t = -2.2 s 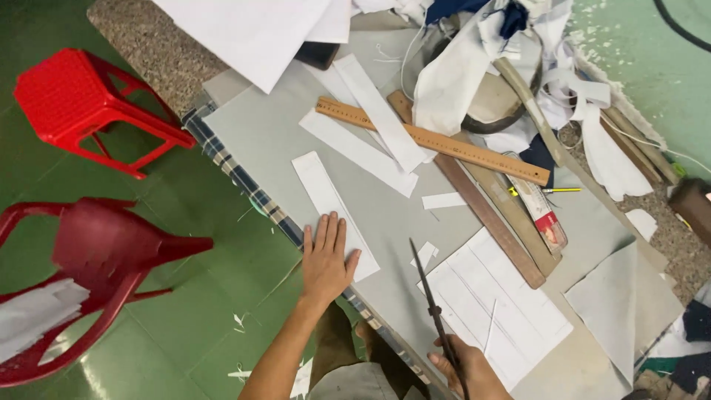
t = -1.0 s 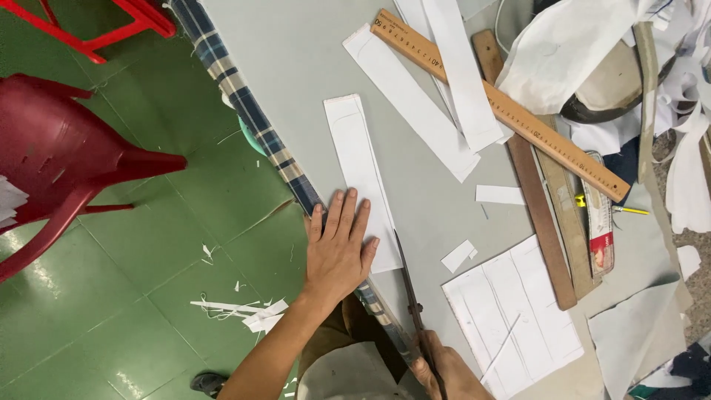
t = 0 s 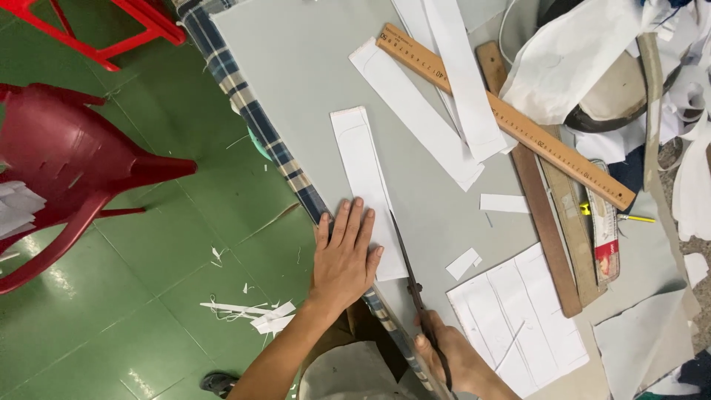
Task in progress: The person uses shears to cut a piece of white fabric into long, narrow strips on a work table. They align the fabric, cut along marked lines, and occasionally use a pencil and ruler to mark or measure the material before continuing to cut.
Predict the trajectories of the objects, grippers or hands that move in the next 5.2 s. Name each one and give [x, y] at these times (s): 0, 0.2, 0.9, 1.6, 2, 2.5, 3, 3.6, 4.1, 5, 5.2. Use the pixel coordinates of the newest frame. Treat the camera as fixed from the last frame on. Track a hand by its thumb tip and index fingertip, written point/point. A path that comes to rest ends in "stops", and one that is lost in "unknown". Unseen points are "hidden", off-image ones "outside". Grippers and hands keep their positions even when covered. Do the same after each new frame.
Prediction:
large dark tailor's shears: [414, 289] [412, 286] [413, 285] [405, 255] [405, 257] [399, 234] [396, 227] [396, 221] [393, 207] [428, 274] [429, 280]
white fabric strip: [369, 193] [368, 186] [368, 169] [355, 160] [357, 158] [350, 132] [348, 123] [345, 121] [339, 124] [367, 177] [382, 199]
left hand: [380, 246]/[370, 209] [376, 221]/[364, 182] [371, 201]/[366, 160] [369, 199]/[366, 160] [370, 198]/[365, 160] [358, 168]/[354, 130] [355, 158]/[354, 122] [355, 159]/[354, 120] [354, 161]/[353, 122] [396, 217]/[412, 190] [405, 225]/[404, 188]
right hand: [415, 335]/[413, 331] [410, 330]/[407, 328] [410, 324]/[412, 335] [400, 296]/[402, 297] [398, 293]/[403, 306] [392, 274]/[397, 278] [386, 263]/[394, 277] [387, 258]/[395, 271] [388, 243]/[390, 250] [418, 309]/[413, 328] [426, 318]/[417, 325]

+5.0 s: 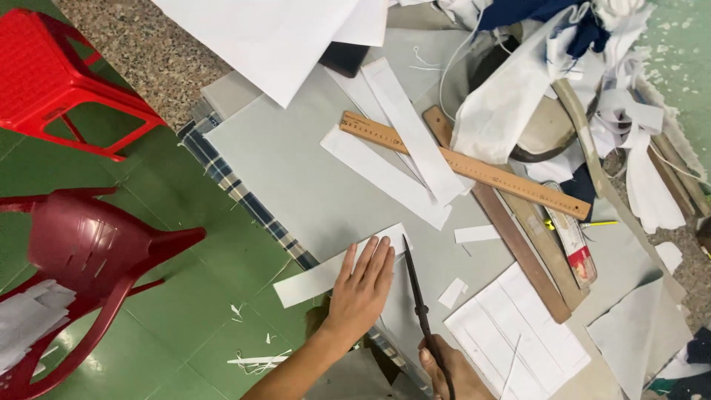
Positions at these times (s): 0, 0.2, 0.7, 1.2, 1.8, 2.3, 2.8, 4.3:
large dark tailor's shears: [421, 310] [424, 315] [421, 298] [503, 306] [458, 322] [392, 311] [464, 309] [528, 296]
white fabric strip: [340, 266] [346, 268] [340, 270] [408, 198] [411, 213] stops
white fabric strip: [369, 109] [369, 109] [369, 109] [369, 109] [369, 109] [387, 138] [430, 121] [380, 198]
white fabric strip: [412, 131] [412, 131] [412, 131] [412, 131] [367, 164] [358, 187] stops
small white fabric scrap: [477, 233] [477, 233] [477, 233] [477, 233] [477, 233] [477, 233] [477, 233] [416, 318]
left hand: [382, 268]/[390, 244] [393, 271]/[386, 239] [386, 278]/[372, 239] [433, 244]/[455, 218] [391, 214]/[413, 192] [381, 125]/[372, 108] [410, 123]/[403, 128] [427, 335]/[421, 290]
right hand: [417, 345]/[417, 361] [426, 352]/[421, 357] [423, 336]/[433, 344] [468, 324]/[461, 324] [421, 339]/[416, 335] [369, 343]/[368, 355] [432, 326]/[447, 326] [509, 320]/[537, 306]

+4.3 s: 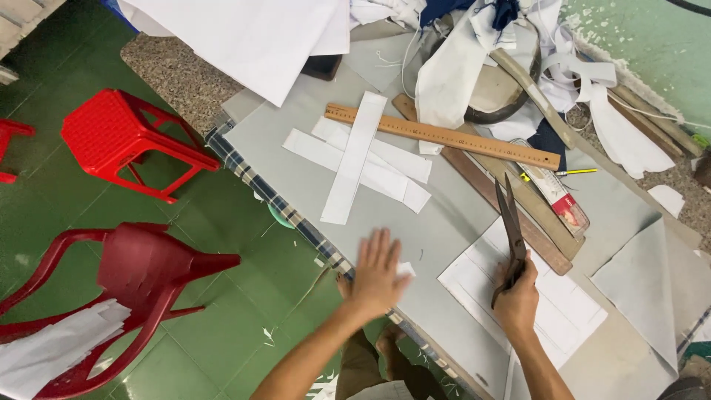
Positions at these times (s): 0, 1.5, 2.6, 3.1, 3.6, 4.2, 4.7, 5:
large dark tailor's shears: [517, 247] [431, 341] [430, 334] [414, 327] [398, 311] [401, 313] [403, 310] [390, 287]
white fabric strip: [354, 158] [332, 240] [341, 213] [338, 217] [336, 217] [336, 216] [337, 216] [331, 213]
small white fabric scrap: [404, 270] [417, 291] stops
left hand: [411, 277]/[404, 241] [384, 263]/[356, 237] [360, 253]/[356, 226] [351, 248]/[346, 225] [352, 249]/[346, 224] [351, 249]/[346, 224] [352, 249]/[346, 225] [345, 239]/[335, 215]
right hand: [501, 271]/[528, 256] [444, 372]/[434, 376] [429, 375]/[436, 372] [415, 362]/[419, 368] [393, 343]/[401, 351] [397, 345]/[404, 352] [399, 339]/[408, 349] [387, 319]/[395, 324]

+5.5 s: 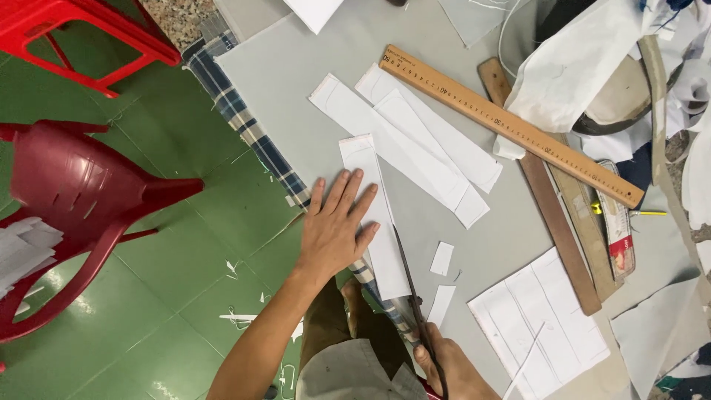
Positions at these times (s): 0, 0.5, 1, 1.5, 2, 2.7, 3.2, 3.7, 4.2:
large dark tailor's shears: [416, 301] [415, 291] [409, 274] [409, 276] [407, 281] [406, 273] [407, 270] [402, 253] [430, 247]
white fabric strip: [375, 217] [375, 217] [375, 216] [374, 217] [380, 244] [380, 245] [381, 244] [377, 244] [354, 245]
left hand: [378, 222]/[375, 184] [376, 221]/[375, 183] [375, 219]/[372, 181] [375, 219]/[371, 181] [374, 218]/[374, 183] [371, 214]/[372, 179] [372, 215]/[371, 179] [371, 215]/[370, 177] [365, 236]/[369, 177]
right hand: [412, 345]/[411, 338] [411, 337]/[412, 332] [402, 316]/[404, 316] [401, 317]/[403, 317] [404, 324]/[404, 331] [395, 312]/[401, 320] [397, 310]/[403, 318] [396, 294]/[403, 305] [434, 288]/[444, 302]

